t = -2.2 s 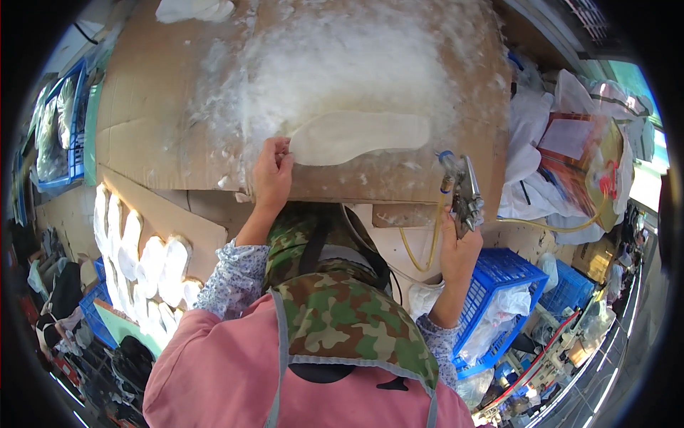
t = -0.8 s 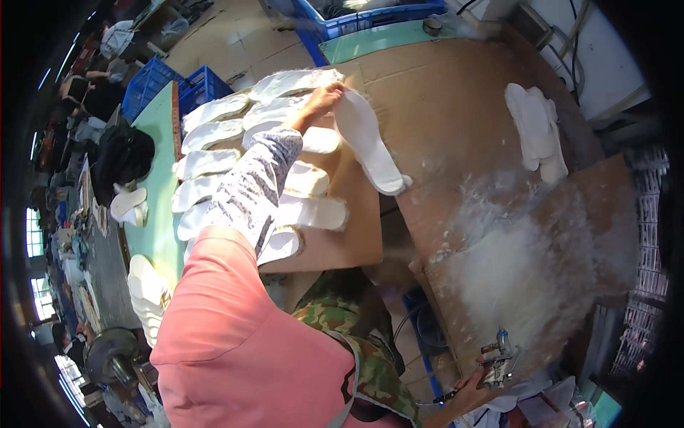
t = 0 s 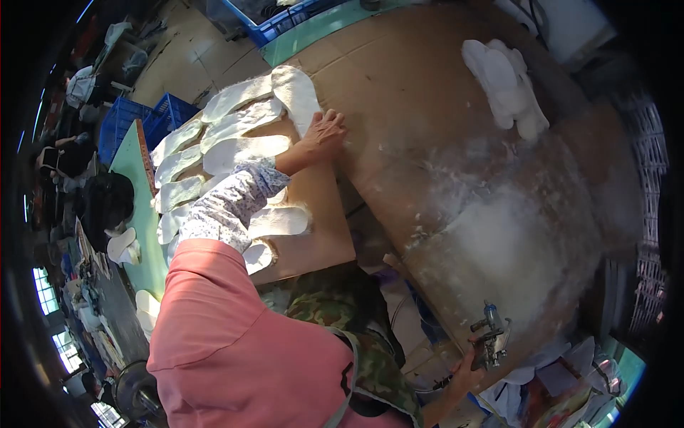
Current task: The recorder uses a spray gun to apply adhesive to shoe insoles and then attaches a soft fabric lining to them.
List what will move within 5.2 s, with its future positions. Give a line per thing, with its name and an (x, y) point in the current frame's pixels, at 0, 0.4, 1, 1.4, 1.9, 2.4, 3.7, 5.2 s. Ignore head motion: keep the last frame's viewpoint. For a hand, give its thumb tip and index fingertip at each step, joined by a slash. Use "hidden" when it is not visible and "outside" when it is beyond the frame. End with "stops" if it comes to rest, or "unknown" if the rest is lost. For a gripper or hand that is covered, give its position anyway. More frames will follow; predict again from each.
metal spray gun: (492, 336) (508, 349) (517, 330) (521, 351) (508, 400) (497, 359) (490, 342) (508, 348)
white foam insole: (492, 80) (492, 80) (495, 71) (547, 121) (582, 306) (507, 294) (517, 299) (511, 296)
left hand: (338, 146)/(343, 136) (486, 200)/(498, 183) (494, 55)/(504, 47) (563, 89)/(564, 81) (593, 279)/(600, 268) (475, 270)/(484, 256) (479, 260)/(484, 250) (476, 269)/(487, 260)
right hand: (470, 349)/(474, 341) (490, 361)/(493, 354) (502, 337)/(508, 333) (505, 359)/(514, 351) (492, 403)/(505, 397) (484, 371)/(489, 367) (477, 358)/(487, 348) (496, 358)/(503, 354)

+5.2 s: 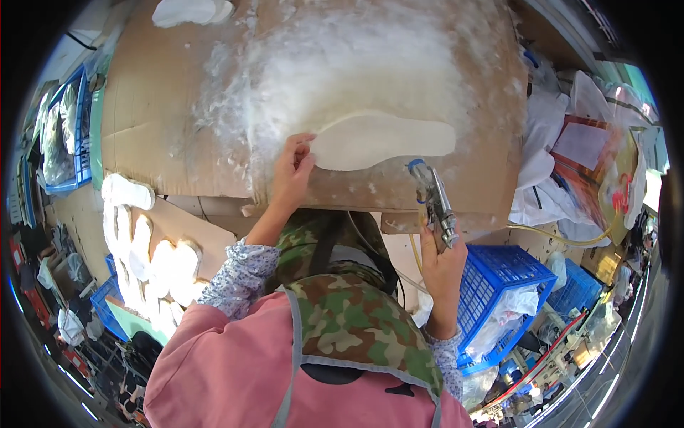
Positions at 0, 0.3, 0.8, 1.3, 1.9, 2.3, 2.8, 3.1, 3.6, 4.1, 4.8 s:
metal spray gun: (434, 203) (461, 202) (451, 204) (380, 220) (466, 196) (480, 226) (370, 211) (315, 224) (349, 229) (370, 186) (409, 184)
white foam insole: (382, 140) (383, 141) (382, 141) (378, 141) (380, 142) (311, 204) (176, 258) (172, 254) (180, 244) stops
white foam insole: (184, 12) (184, 12) (184, 12) (184, 12) (184, 12) (184, 12) (184, 12) (184, 12) (184, 12) (184, 12) outside
left hand: (311, 158)/(313, 139) (311, 156)/(313, 137) (309, 157)/(311, 138) (309, 158)/(310, 140) (311, 156)/(312, 138) (256, 221)/(257, 194) (148, 256)/(147, 240) (144, 241)/(136, 235) (125, 250)/(121, 246) (147, 53)/(143, 43) outside
right hand: (425, 229)/(435, 214) (446, 226)/(454, 216) (439, 229)/(447, 219) (385, 244)/(390, 226) (450, 220)/(456, 212) (447, 240)/(452, 223) (367, 251)/(368, 230) (314, 259)/(321, 239) (344, 260)/(348, 242) (362, 212)/(367, 201) (401, 217)/(403, 195)

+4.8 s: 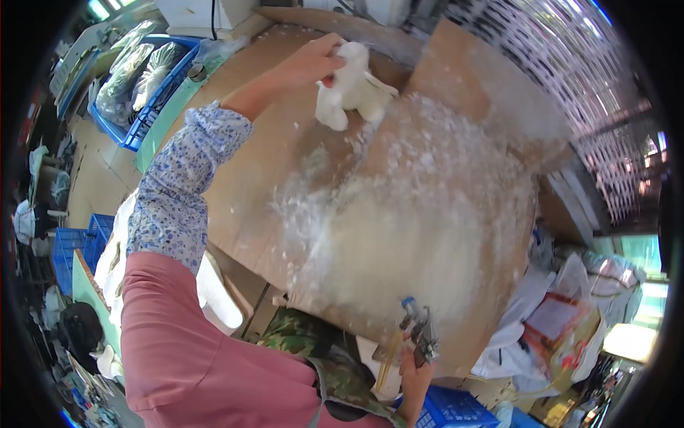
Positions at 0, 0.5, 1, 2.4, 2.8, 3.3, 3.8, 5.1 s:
metal spray gun: (420, 333) (446, 390) (463, 361) hidden hidden hidden hidden hidden
white foam insole: (169, 199) (169, 199) (169, 199) (158, 227) (141, 270) (161, 420) outside outside
white foam insole: (217, 296) (217, 296) (217, 296) (208, 306) (213, 348) outside outside outside
white foam insole: (346, 73) (418, 282) (378, 290) hidden hidden hidden hidden hidden
white foam insole: (361, 94) (383, 158) (383, 158) (383, 158) hidden hidden hidden hidden
cardboard sheet with white linings: (120, 257) (120, 257) (120, 257) (151, 338) (158, 372) outside outside outside
left hand: (345, 62)/(346, 56) (397, 274)/(395, 248) (320, 283)/(322, 258) (180, 386)/(176, 379) (205, 420)/(197, 413) outside outside outside
right hand: (406, 352)/(413, 339) (426, 404)/(433, 396) (449, 374)/(447, 372) (224, 287)/(222, 283) (232, 317)/(226, 311) (247, 415)/(240, 405) outside outside

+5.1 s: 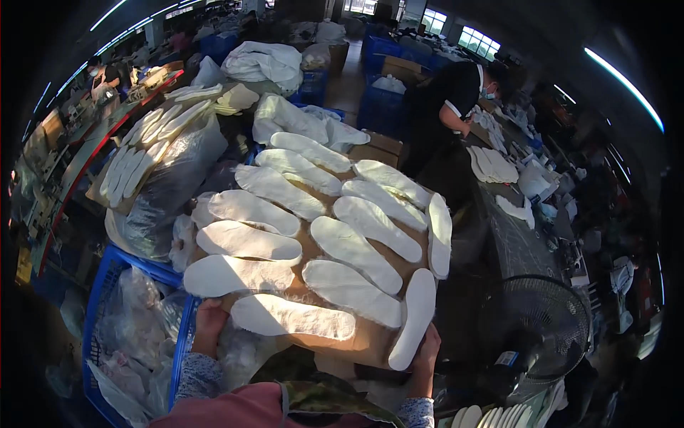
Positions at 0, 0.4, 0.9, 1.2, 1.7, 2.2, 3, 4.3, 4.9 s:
white foam insole: (439, 235) (424, 165) (383, 119) (357, 117) (346, 119) (345, 120) (357, 122) (357, 122) hidden
white foam insole: (414, 318) (410, 220) (383, 152) (358, 146) (347, 150) (341, 152) (349, 147) (349, 147) hidden
cardboard sheet with white linings: (315, 246) (332, 167) (320, 133) (306, 131) (305, 128) (314, 122) (344, 123) stops
left hand: (215, 305)/(226, 288) (247, 206)/(255, 198) (278, 160)/(278, 157) (271, 162)/(267, 161) (263, 167)/(263, 167) (270, 162)/(269, 164) (388, 159)/(387, 164) (478, 137)/(479, 146) (487, 151)/(483, 151)
right hand: (426, 326)/(419, 320) (419, 224)/(414, 221) (392, 151)/(389, 151) (367, 142)/(364, 143) (354, 146)/(353, 147) (351, 148)/(349, 151) (420, 169)/(419, 173) (480, 141)/(480, 141) (512, 191)/(513, 191)

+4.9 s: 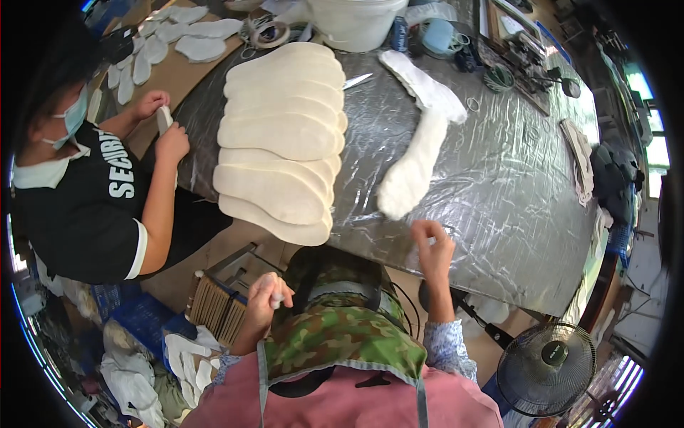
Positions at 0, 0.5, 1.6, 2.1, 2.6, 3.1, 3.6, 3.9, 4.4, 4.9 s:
fluffy cream insole lining: (414, 166) (419, 166) (414, 162) (414, 162) (426, 126) (416, 134) stops
white fur-edged insole lining: (423, 86) (423, 86) (429, 92) (456, 159) (462, 185) (460, 185) (458, 199) (426, 215) (422, 216) (413, 217)
left hand: (270, 277)/(275, 296) (307, 267)/(316, 274) (391, 223)/(397, 209) (393, 220)/(402, 207) (412, 168)/(423, 166) (451, 133)/(464, 124) (436, 161)/(443, 147) (391, 214)/(390, 195) (381, 218)/(383, 211) (366, 214)/(366, 201)
right hand: (414, 228)/(417, 225) (439, 145)/(458, 138) (462, 102)/(470, 91) (485, 181)/(485, 175) (490, 230)/(493, 229) (474, 242)/(476, 237) (500, 230)/(500, 226) (499, 219)/(497, 219) (470, 230)/(475, 227) (449, 235)/(457, 228)

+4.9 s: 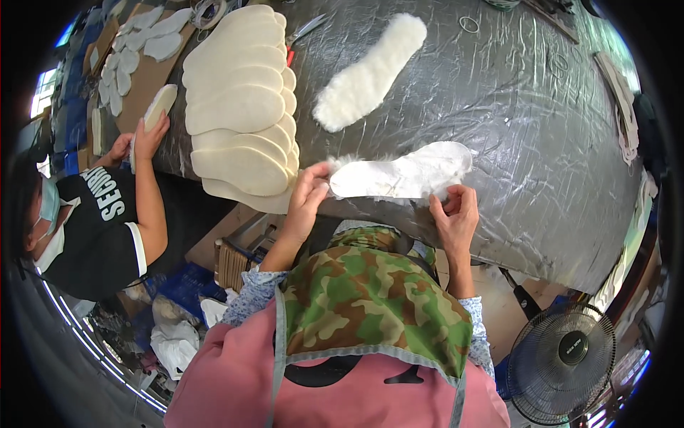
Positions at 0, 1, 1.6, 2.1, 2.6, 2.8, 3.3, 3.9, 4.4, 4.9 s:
white fur-edged insole lining: (400, 174) (411, 170) (421, 177) (420, 179) (421, 179) (421, 179) (420, 178) (417, 185) (427, 183) (421, 187)
left hand: (322, 184)/(325, 168) (433, 181)/(452, 156) (429, 154)/(438, 128) (427, 153)/(435, 129) (427, 153)/(434, 128) (427, 153)/(434, 129) (427, 152)/(434, 128) (422, 155)/(429, 131) stops
right hand: (436, 200)/(448, 190) (448, 195)/(455, 181) (466, 190)/(463, 181) (463, 191)/(463, 183) (467, 192)/(467, 185) (466, 189)/(466, 181) (462, 188)/(462, 180) (465, 198)/(467, 192) (482, 192)/(484, 185) (464, 193)/(461, 184)

